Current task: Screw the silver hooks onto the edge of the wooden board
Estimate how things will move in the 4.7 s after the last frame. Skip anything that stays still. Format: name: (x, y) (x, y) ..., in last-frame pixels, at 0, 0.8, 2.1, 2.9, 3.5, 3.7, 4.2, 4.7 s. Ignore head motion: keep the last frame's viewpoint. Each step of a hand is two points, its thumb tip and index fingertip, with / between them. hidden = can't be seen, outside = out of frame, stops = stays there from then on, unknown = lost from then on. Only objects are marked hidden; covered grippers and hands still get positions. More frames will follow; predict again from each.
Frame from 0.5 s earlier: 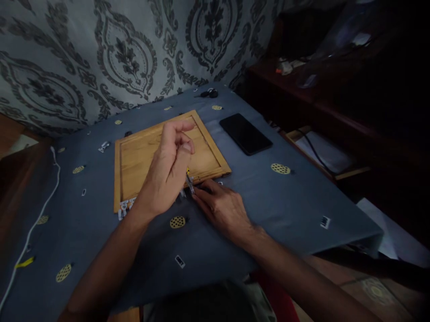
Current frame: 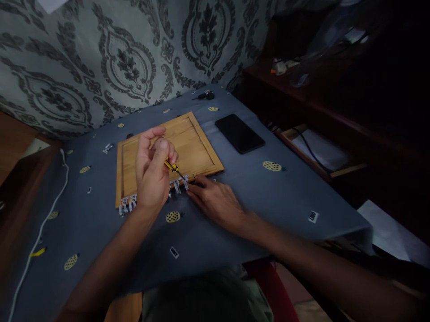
yellow and black screwdriver: (173, 167) (185, 166) (181, 168) (178, 163) (179, 166) (178, 164) (187, 171) (187, 169)
left hand: (171, 137)/(165, 134) (173, 143)/(176, 140) (179, 126)/(179, 129) (177, 120)/(178, 133) (180, 119)/(184, 133) (175, 120)/(178, 135) (197, 127)/(195, 133) (184, 120)/(186, 135)

